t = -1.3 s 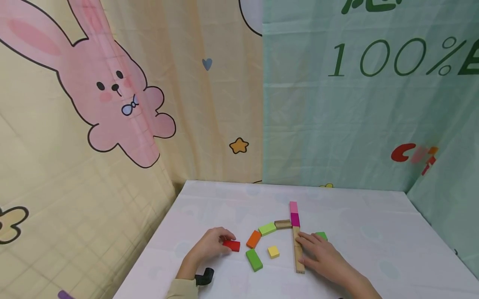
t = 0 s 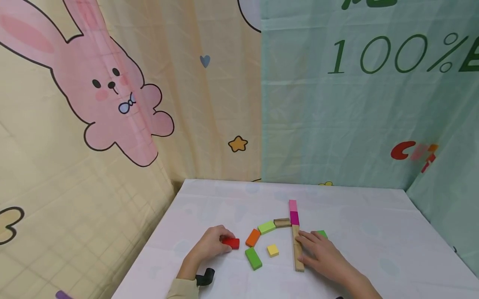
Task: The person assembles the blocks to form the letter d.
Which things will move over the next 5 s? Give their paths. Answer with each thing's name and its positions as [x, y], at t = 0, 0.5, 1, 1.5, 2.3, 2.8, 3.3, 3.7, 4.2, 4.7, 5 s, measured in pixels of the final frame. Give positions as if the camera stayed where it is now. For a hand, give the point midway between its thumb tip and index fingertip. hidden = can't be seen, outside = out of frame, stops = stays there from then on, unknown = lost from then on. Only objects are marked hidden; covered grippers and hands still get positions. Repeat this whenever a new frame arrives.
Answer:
red rectangular block: [231, 243] [234, 238] [239, 238] [245, 241] [255, 250] [264, 257] [272, 263] [273, 266] stops
left hand: [232, 246] [235, 241] [241, 241] [248, 244] [258, 254] [267, 260] [275, 267] [276, 271] [271, 268] stops

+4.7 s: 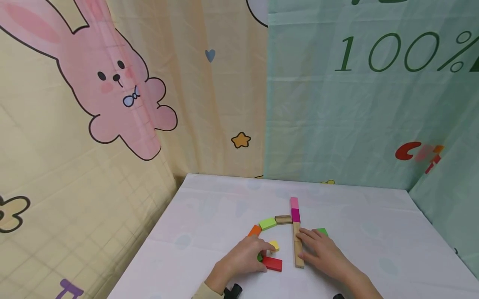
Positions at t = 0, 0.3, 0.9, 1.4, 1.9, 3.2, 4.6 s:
right hand: [295, 247] [295, 247] [295, 247] [296, 245] [293, 243] [272, 248] [279, 245]

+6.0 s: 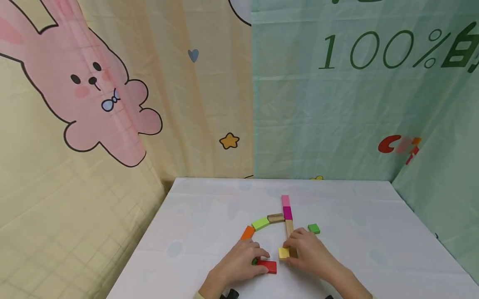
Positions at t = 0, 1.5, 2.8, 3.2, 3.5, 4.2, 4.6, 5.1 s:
yellow square block: [284, 253] [282, 267] stops
left hand: [268, 268] [277, 272] stops
right hand: [283, 259] [280, 274] [289, 254] [302, 237] [309, 234] [311, 232] [315, 238] [316, 241]

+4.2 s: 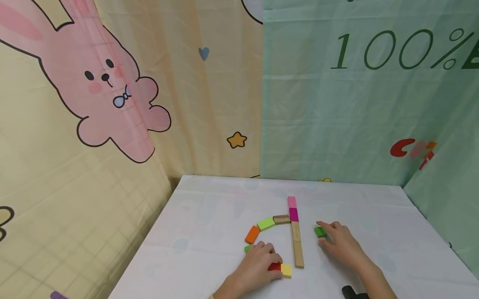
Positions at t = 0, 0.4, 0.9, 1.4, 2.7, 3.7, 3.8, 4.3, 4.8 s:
green square block: [320, 232] [323, 237] [324, 239] [323, 240] [304, 253] [299, 267] [299, 267] [297, 269] hidden
right hand: [317, 235] [321, 241] [322, 244] [322, 246] [301, 258] [296, 271] [296, 272] [294, 276] unknown

